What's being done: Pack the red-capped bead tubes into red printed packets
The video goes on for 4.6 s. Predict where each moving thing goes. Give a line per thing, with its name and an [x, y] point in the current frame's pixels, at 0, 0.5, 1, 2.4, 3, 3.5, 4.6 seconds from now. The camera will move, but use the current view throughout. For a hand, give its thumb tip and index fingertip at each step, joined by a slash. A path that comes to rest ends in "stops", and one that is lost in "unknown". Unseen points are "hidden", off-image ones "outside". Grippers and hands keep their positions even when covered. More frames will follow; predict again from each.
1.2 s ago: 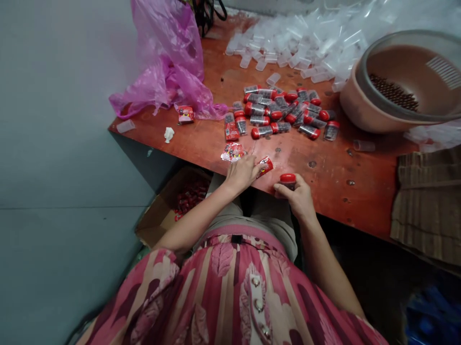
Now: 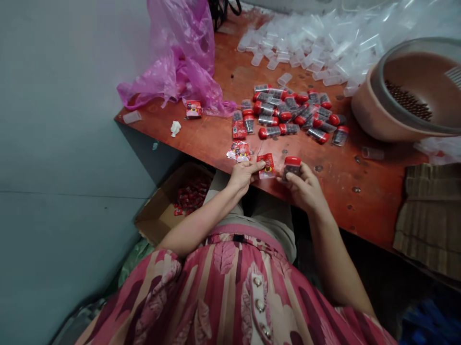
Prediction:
red-capped bead tube: [292, 168] [277, 182] [281, 179] [281, 175] [280, 172] [284, 169] [279, 169]
red printed packet: [266, 166] [268, 162] [272, 162] [272, 156] [269, 154] [263, 154] [267, 152]
left hand: [267, 162]/[262, 166] [266, 158]/[263, 164] [270, 158]/[267, 164] [276, 161]/[266, 166] [275, 161]/[263, 165] [269, 158]/[265, 161] [271, 157]/[269, 158]
right hand: [286, 173]/[287, 163] [275, 190]/[283, 179] [282, 188]/[292, 178] [287, 182]/[294, 180] [283, 184]/[292, 177] [290, 176]/[295, 174] [283, 178]/[289, 173]

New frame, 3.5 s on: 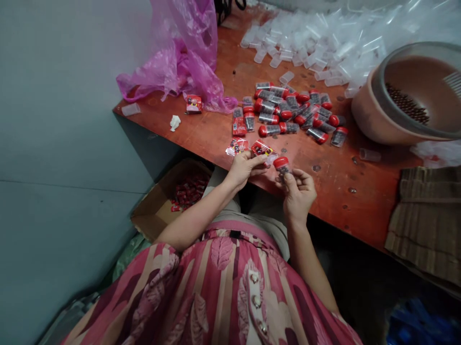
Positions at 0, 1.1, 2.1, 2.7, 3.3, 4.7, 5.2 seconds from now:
red-capped bead tube: [283, 168] [278, 167] [271, 167] [267, 175] [261, 166] hidden hidden
red printed packet: [262, 151] [267, 150] [266, 155] [264, 161] [258, 163] hidden hidden
red printed packet: hidden hidden hidden hidden hidden [250, 149] [243, 157]
left hand: [269, 156]/[265, 159] [271, 155]/[269, 156] [279, 168]/[276, 171] [274, 173]/[274, 176] [267, 176]/[264, 176] [245, 154]/[249, 148] [242, 159]/[242, 165]
right hand: [288, 175]/[293, 173] [281, 176]/[287, 172] [274, 177]/[279, 175] [270, 188]/[275, 179] [266, 184]/[271, 177] [255, 153]/[259, 146] [260, 141]/[258, 139]

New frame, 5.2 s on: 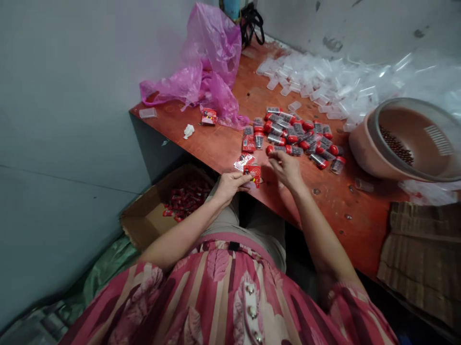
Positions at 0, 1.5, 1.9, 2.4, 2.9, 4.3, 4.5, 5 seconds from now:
red-capped bead tube: [276, 150] [265, 186] [266, 184] [265, 184] [268, 186] [259, 185] [257, 184] hidden
red printed packet: [253, 173] [260, 169] [265, 167] [265, 170] [270, 170] [257, 171] [254, 181] hidden
left hand: [253, 176]/[251, 181] [266, 173]/[263, 177] [271, 176]/[269, 179] [274, 183]/[270, 186] [273, 184]/[270, 192] [262, 180]/[260, 187] [261, 190]/[260, 197] [211, 181]/[216, 181]
right hand: [269, 160]/[266, 157] [268, 192]/[265, 188] [271, 191]/[266, 188] [271, 190]/[273, 188] [275, 190]/[277, 190] [263, 196]/[266, 188] [261, 194]/[267, 189] [252, 186]/[256, 182]

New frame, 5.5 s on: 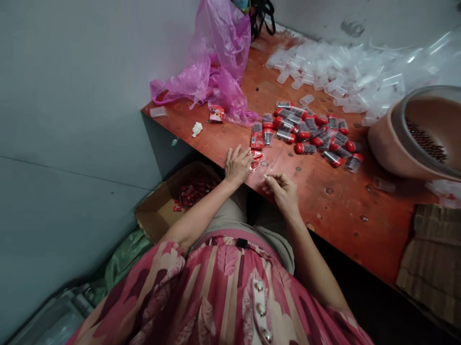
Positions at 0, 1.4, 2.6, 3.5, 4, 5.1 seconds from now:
red-capped bead tube: [268, 137] hidden [276, 183] [279, 184] [264, 183] hidden
red printed packet: [255, 158] [238, 170] [267, 169] [278, 169] [259, 178] hidden
left hand: [253, 160]/[255, 156] [240, 166]/[239, 171] [275, 175]/[273, 178] [285, 182]/[279, 183] [267, 189]/[265, 189] [255, 159]/[257, 159]

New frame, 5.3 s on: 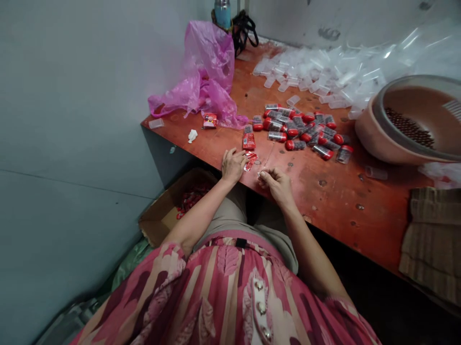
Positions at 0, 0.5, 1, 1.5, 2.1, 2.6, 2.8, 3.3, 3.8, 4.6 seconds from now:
red-capped bead tube: [295, 145] [295, 145] [295, 145] [295, 145] [294, 145] [262, 180] [267, 179] [266, 181] [267, 177] [269, 174]
red printed packet: [249, 161] [256, 158] [248, 162] [242, 164] [244, 164] [251, 164] [251, 163] [256, 164] [260, 160] [262, 157]
left hand: [248, 160]/[250, 161] [254, 160]/[254, 154] [245, 158]/[245, 162] [241, 159]/[241, 163] [243, 160]/[243, 164] [249, 162]/[248, 165] [251, 162]/[251, 164] [256, 162]/[256, 166] [263, 164]/[263, 169] [264, 161]/[265, 165]
right hand: [262, 172]/[262, 176] [261, 159]/[266, 153] [252, 157]/[258, 154] [257, 159]/[262, 158] [294, 149]/[292, 152] [265, 186]/[262, 184] [270, 184]/[267, 182] [269, 187]/[267, 183] [269, 184]/[268, 179] [275, 180]/[271, 175]

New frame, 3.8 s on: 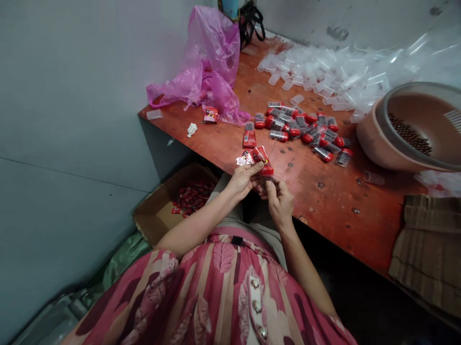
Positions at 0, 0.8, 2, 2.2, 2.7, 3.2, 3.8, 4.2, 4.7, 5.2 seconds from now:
red-capped bead tube: [267, 176] [269, 173] [267, 174] [264, 175] [264, 175] [265, 174] [258, 175] [256, 173] [253, 172] [252, 172]
red printed packet: [261, 158] [263, 155] [263, 158] [260, 159] [262, 159] [262, 159] [253, 160] [253, 162] stops
left hand: [264, 162]/[263, 168] [265, 160]/[266, 163] [260, 165]/[262, 170] [261, 162]/[261, 169] [264, 164]/[263, 175] [264, 167]/[261, 176] [261, 168]/[262, 176] [259, 172]/[257, 180] [258, 172]/[263, 180] [256, 176]/[257, 185]
right hand: [269, 183]/[267, 178] [275, 179]/[271, 174] [275, 178]/[268, 176] [272, 180]/[268, 176] [271, 179]/[263, 184] [269, 180]/[266, 179] [265, 178]/[267, 180] [263, 179]/[264, 181] [261, 181]/[263, 184] [259, 184]/[262, 187]

